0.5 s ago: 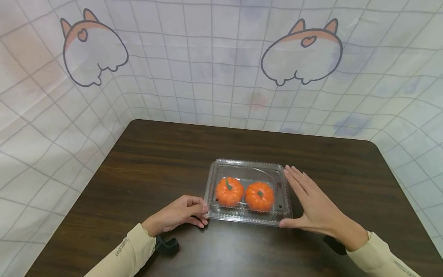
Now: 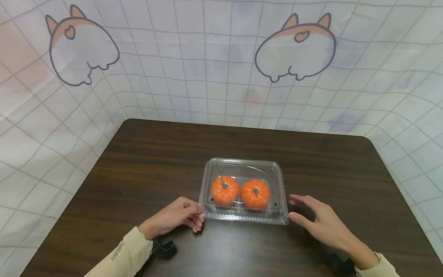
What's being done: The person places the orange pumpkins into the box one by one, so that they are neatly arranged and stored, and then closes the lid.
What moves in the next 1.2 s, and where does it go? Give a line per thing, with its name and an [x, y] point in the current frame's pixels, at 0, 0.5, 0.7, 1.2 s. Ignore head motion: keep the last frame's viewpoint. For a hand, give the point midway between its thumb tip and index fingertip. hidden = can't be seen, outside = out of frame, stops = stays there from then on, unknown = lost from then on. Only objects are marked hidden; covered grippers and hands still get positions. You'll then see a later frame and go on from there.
right hand: [285, 202] [279, 219] stops

